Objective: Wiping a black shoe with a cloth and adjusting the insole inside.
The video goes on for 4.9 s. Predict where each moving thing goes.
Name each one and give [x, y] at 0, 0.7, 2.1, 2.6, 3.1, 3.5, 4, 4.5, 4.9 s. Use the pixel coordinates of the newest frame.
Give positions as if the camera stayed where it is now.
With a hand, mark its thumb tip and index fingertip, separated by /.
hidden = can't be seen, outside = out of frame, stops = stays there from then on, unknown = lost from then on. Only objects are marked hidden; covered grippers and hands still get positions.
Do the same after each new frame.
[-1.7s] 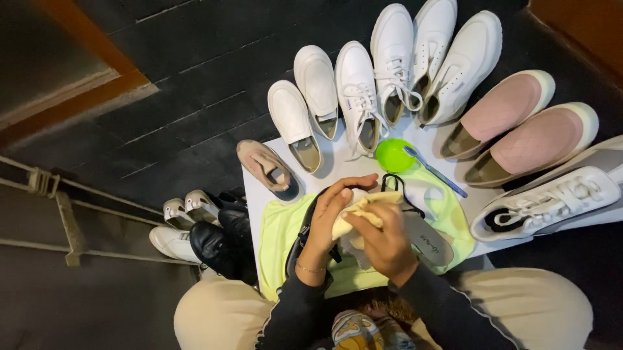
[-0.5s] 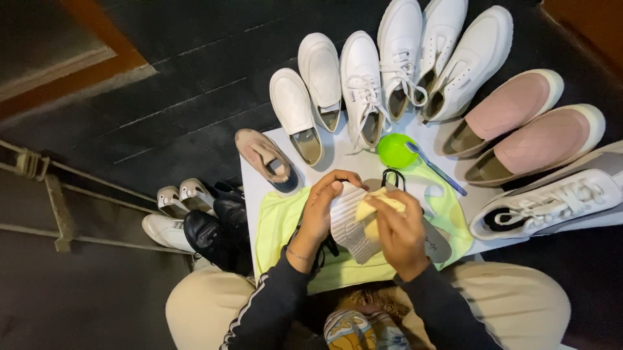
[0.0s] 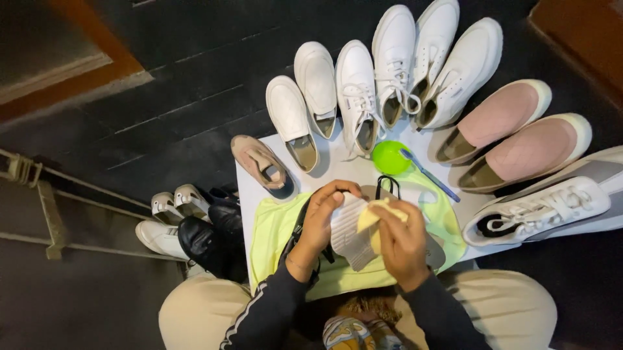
black shoe with white sole: [350, 231] [353, 223] [345, 226] [343, 220] [345, 223] [347, 225] [348, 222] [353, 214] [348, 220]
yellow cloth: [378, 214] [353, 232] [359, 227] [364, 241] [368, 239] [375, 229] [383, 247] [378, 252] [358, 204]
left hand: [344, 193]/[361, 195] [343, 193]/[360, 194] [330, 188]/[348, 188] [323, 182]/[339, 183] [325, 181]/[340, 182] [327, 183]/[344, 183] [316, 179]/[330, 179] [322, 179]/[333, 170] [334, 207]/[358, 178]
right hand: [381, 217]/[372, 207] [355, 232]/[349, 227] [357, 232]/[352, 230] [377, 258]/[355, 245] [372, 253]/[362, 239] [386, 231]/[378, 219] [395, 242]/[385, 233] [394, 262]/[384, 244] [373, 223]/[362, 206]

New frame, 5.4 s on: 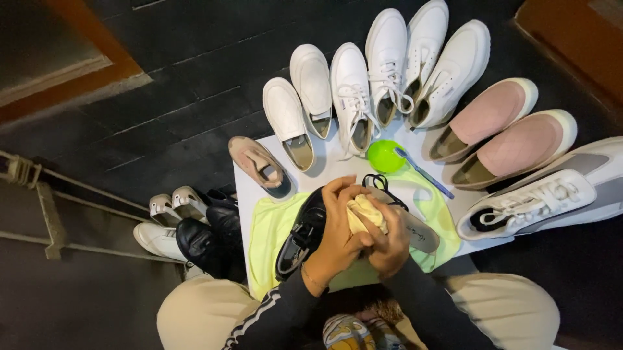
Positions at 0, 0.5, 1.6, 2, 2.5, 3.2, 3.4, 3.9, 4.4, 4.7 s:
black shoe with white sole: [358, 233] [376, 236] [370, 232] [334, 206] [346, 214] [329, 199] [354, 209] [328, 190] [314, 189] [339, 204]
yellow cloth: [365, 214] [442, 181] [426, 149] [361, 234] [363, 203] [393, 244] [385, 193] [361, 236] [342, 232] [365, 198]
left hand: [372, 245]/[366, 189] [382, 244]/[383, 191] [348, 220]/[367, 215] [316, 189]/[339, 185] [336, 198]/[356, 190] [311, 178]/[341, 172] [345, 189]/[353, 182] [311, 179]/[296, 160] [292, 186]/[279, 169] [327, 191]/[316, 167]
right hand: [353, 238]/[359, 210] [438, 182]/[435, 178] [442, 148]/[425, 133] [365, 233]/[350, 220] [365, 220]/[354, 189] [404, 239]/[380, 231] [394, 198]/[380, 173] [378, 241]/[356, 227] [363, 250]/[332, 235] [374, 209]/[359, 190]

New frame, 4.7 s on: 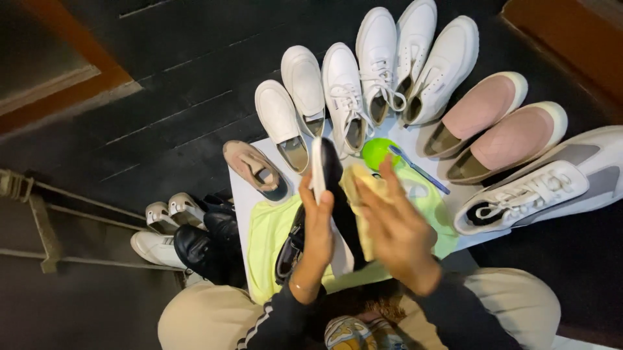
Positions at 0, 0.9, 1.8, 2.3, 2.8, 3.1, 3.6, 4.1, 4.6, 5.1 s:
black shoe with white sole: [336, 206] [295, 200] [338, 213] [354, 236] [366, 250] [350, 240] [360, 252] [364, 247] [362, 241] [364, 235]
yellow cloth: [361, 199] [373, 239] [384, 218] [410, 150] [391, 146] [366, 192] [368, 192] [375, 181] [364, 197] [385, 172]
left hand: [323, 194]/[311, 170] [253, 199]/[275, 182] [313, 186]/[351, 187] [330, 186]/[364, 194] [330, 194]/[367, 201] [340, 189]/[354, 180] [353, 201]/[371, 190] [369, 202]/[378, 186] [361, 203]/[368, 187] [368, 208]/[369, 186]
right hand: [370, 210]/[354, 191] [382, 240]/[371, 241] [395, 231]/[389, 234] [417, 154]/[405, 155] [409, 152]/[397, 147] [389, 210]/[380, 195] [368, 211]/[360, 215] [371, 203]/[361, 200] [373, 202]/[360, 203] [404, 174]/[383, 174]

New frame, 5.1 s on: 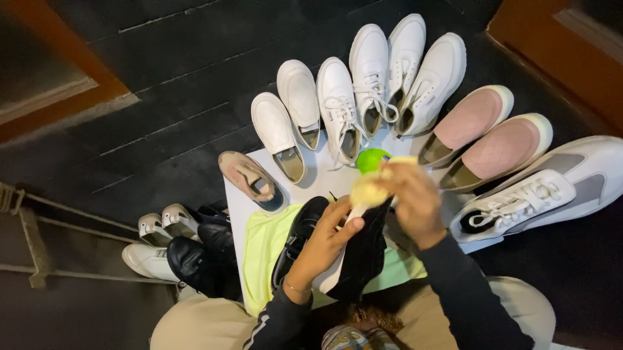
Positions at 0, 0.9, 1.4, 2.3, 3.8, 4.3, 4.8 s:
black shoe with white sole: [358, 245] [308, 213] [320, 229] [280, 216] [268, 211] [293, 205] [301, 206]
yellow cloth: [378, 183] [336, 205] [319, 184] [350, 254] [358, 218] [419, 204] [419, 204]
beige insole: hidden [379, 220] [379, 220] [379, 220] [379, 220] [379, 220] [384, 204]
left hand: [362, 218]/[363, 196] [273, 202]/[301, 196] [205, 320]/[202, 335] [243, 212]/[248, 197] [229, 208]/[224, 195] [255, 200]/[258, 184] [276, 194]/[262, 192]
right hand: [396, 184]/[376, 185] [347, 227]/[338, 213] [345, 205]/[339, 183] [359, 247]/[353, 230] [377, 233]/[365, 234] [386, 239]/[390, 236] [396, 243]/[400, 222]

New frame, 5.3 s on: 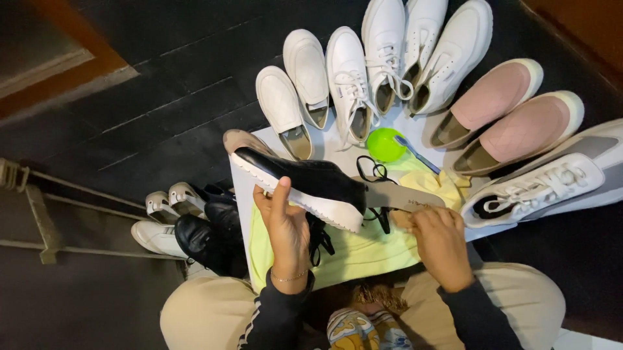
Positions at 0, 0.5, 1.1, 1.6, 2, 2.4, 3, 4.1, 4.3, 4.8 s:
black shoe with white sole: [305, 188] [330, 196] [331, 205] [300, 187] [307, 188] [321, 195] [339, 201] [362, 212] [357, 212] [363, 217]
small wooden brush: [401, 219] [399, 216] [389, 229] [355, 230] [361, 233] [369, 216] [357, 229] [374, 220] [402, 196] [421, 190]
left hand: [283, 178]/[266, 175] [305, 178]/[291, 178] [311, 192]/[326, 186] [278, 190]/[270, 169] [277, 191]/[290, 165] [294, 198]/[289, 164] [312, 200]/[314, 165] [326, 216]/[341, 167] [324, 206]/[338, 170] [340, 212]/[350, 178]
right hand: [410, 225]/[415, 222] [377, 226]/[408, 205] [375, 201]/[364, 194] [349, 227]/[339, 231] [365, 242]/[349, 236] [372, 232]/[356, 224] [360, 235]/[349, 226] [373, 225]/[368, 210] [391, 212]/[391, 199] [400, 204]/[401, 194]

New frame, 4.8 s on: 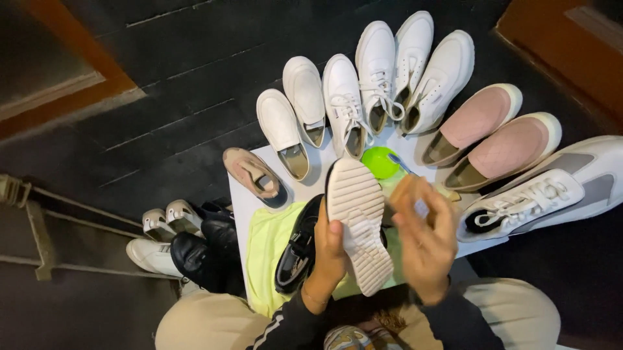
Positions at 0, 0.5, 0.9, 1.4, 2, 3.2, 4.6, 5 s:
black shoe with white sole: [358, 226] [366, 230] [372, 233] [373, 229] [357, 225] [295, 212] [351, 223] [345, 224]
small wooden brush: [412, 199] [377, 231] [390, 221] [422, 178] [377, 216] [382, 224] [380, 254] [366, 255]
black shoe with black laces: [300, 243] [300, 243] [300, 243] [300, 243] [300, 243] [300, 243] [303, 221] [305, 228]
left hand: [336, 221]/[345, 190] [351, 236]/[358, 195] [364, 241]/[364, 196] [368, 240]/[370, 199] [345, 222]/[353, 189] [260, 226]/[271, 185] [319, 242]/[292, 222] [324, 243]/[294, 227]
right hand: [393, 213]/[393, 203] [372, 240]/[366, 229] [386, 230]/[385, 217] [418, 202]/[422, 186] [380, 230]/[386, 209] [378, 237]/[368, 225] [357, 262]/[384, 234] [348, 278]/[365, 235]

